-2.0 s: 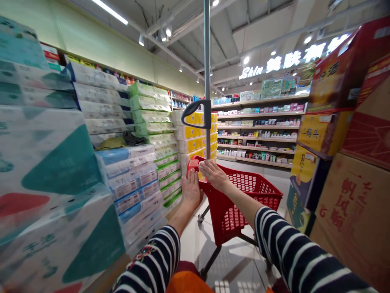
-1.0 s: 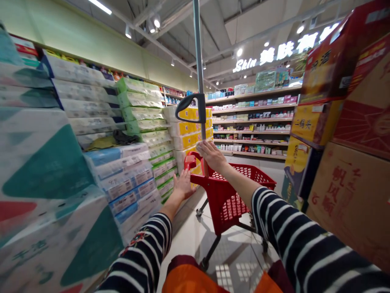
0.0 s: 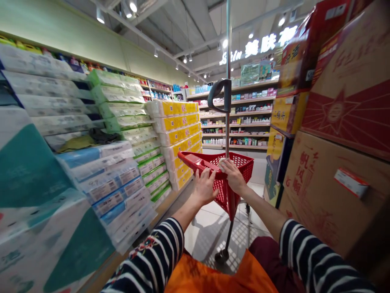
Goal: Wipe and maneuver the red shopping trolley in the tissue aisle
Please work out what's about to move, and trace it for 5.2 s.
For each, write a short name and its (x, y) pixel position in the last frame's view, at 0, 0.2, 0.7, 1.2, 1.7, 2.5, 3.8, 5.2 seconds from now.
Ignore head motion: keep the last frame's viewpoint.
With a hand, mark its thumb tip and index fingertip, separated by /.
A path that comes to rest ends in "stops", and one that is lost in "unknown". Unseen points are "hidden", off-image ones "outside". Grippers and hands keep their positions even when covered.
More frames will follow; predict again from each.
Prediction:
red shopping trolley: (224, 181) (222, 178) (224, 178) (223, 184) (227, 184) (217, 181) (219, 184) (210, 187)
crumpled white wipe: (222, 164) (229, 165) (224, 165) (225, 172) (236, 173) (221, 165) (212, 165) (215, 167)
left hand: (217, 187)/(214, 169) (211, 181)/(207, 164) (216, 177)/(216, 161) (219, 186)/(217, 167) (229, 189)/(226, 170) (206, 187)/(202, 168) (204, 186)/(203, 168) (192, 185)/(189, 170)
right hand: (227, 171)/(219, 164) (233, 167)/(226, 163) (224, 165)/(221, 166) (223, 175)/(221, 168) (236, 175)/(232, 171) (219, 169)/(216, 163) (211, 171)/(209, 166) (213, 170)/(210, 166)

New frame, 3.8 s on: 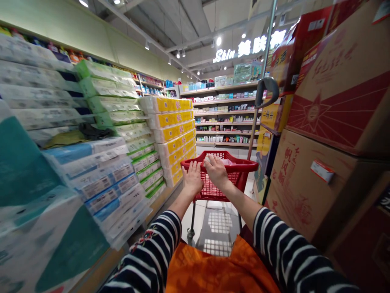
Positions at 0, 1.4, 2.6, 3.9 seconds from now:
red shopping trolley: (214, 177) (207, 180) (211, 178) (211, 177)
crumpled white wipe: (208, 160) (211, 161) (220, 159) (236, 160)
left hand: (201, 180)/(200, 163) (189, 179)/(186, 165) (188, 174)/(187, 160) (204, 180)/(204, 163)
right hand: (207, 165)/(205, 160) (209, 165)/(206, 161) (219, 165)/(214, 160) (234, 164)/(231, 159)

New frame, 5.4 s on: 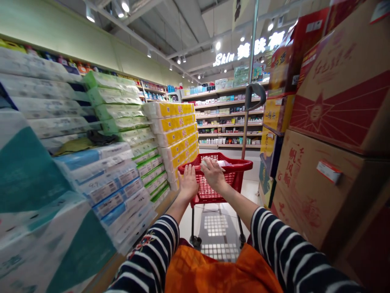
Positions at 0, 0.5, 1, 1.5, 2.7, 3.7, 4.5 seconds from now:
red shopping trolley: (212, 179) (212, 179) (214, 178) (212, 179) (215, 181) (204, 176) (210, 179)
crumpled white wipe: (204, 164) (205, 164) (232, 163) (220, 164) (230, 161) (226, 166) (236, 164)
left hand: (196, 182)/(194, 166) (198, 182)/(195, 167) (198, 182)/(195, 167) (196, 182)/(194, 167) (202, 186)/(199, 170) (218, 188)/(214, 171) (225, 184)/(217, 171)
right hand: (205, 169)/(201, 165) (206, 169)/(203, 165) (230, 167)/(228, 161) (221, 168)/(218, 161) (229, 163)/(226, 159) (224, 167)/(220, 163) (239, 164)/(233, 162)

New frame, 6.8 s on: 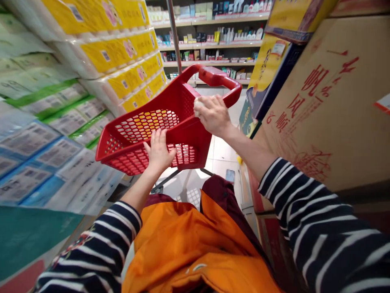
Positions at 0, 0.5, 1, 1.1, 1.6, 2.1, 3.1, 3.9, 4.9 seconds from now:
red shopping trolley: (166, 133) (173, 125) (167, 130) (165, 134) (164, 144) (168, 141) (165, 140) (164, 138) (168, 138)
crumpled white wipe: (198, 107) (216, 89) (203, 101) (203, 103) (181, 132) (186, 126) (189, 121) (166, 134) (153, 143)
left hand: (174, 148)/(166, 129) (177, 146)/(167, 127) (172, 148)/(165, 130) (168, 151)/(161, 133) (176, 162)/(170, 141) (170, 166)/(169, 143) (139, 170)/(128, 151) (135, 171)/(128, 152) (149, 148)/(147, 137)
right hand: (199, 112)/(195, 108) (212, 95)/(208, 92) (203, 105)/(200, 104) (203, 107)/(200, 106) (188, 135)/(181, 130) (192, 128)/(184, 122) (194, 124)/(189, 114) (173, 135)/(165, 128) (195, 135)/(189, 121)

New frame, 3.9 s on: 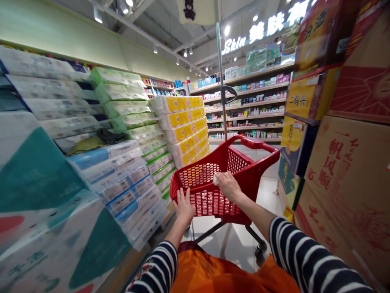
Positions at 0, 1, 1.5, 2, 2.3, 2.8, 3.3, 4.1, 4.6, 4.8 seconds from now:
crumpled white wipe: (217, 179) (206, 185) (206, 183) (202, 185) (200, 186) (219, 182) (200, 185) (199, 186) (202, 185) (219, 181)
left hand: (190, 206)/(188, 189) (203, 188)/(203, 180) (202, 187)/(201, 179) (199, 190)/(199, 180) (197, 191)/(197, 181) (215, 187)/(215, 177) (199, 191)/(196, 182) (197, 190)/(196, 181) (199, 190)/(198, 180) (215, 186)/(215, 175)
right hand: (222, 180)/(216, 174) (239, 182)/(234, 171) (235, 185)/(229, 173) (237, 185)/(231, 174) (240, 185)/(232, 174) (239, 185)/(232, 175) (237, 186)/(230, 175) (238, 187)/(231, 175) (252, 175)/(248, 165) (252, 176)/(248, 165)

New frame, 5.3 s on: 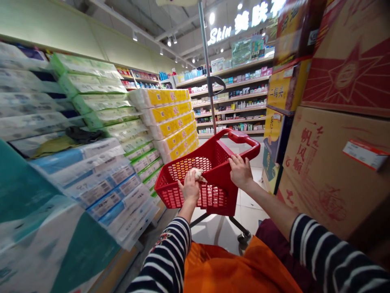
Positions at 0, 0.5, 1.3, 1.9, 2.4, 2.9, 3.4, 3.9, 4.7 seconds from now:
crumpled white wipe: (199, 175) (219, 161) (236, 152) (231, 154) (229, 154) (207, 168) (194, 172) (212, 162) (218, 158)
left hand: (196, 180)/(195, 170) (222, 177)/(219, 161) (209, 183)/(205, 170) (195, 190)/(190, 176) (190, 192)/(186, 179) (184, 194)/(180, 180) (181, 197)/(178, 182) (178, 194)/(176, 182) (200, 187)/(197, 173)
right hand: (232, 168)/(229, 159) (223, 169)/(219, 158) (234, 157)/(232, 152) (230, 159)/(229, 154) (230, 160)/(227, 156) (213, 172)/(208, 167) (196, 178)/(192, 172) (215, 168)/(210, 163) (221, 164)/(217, 159)

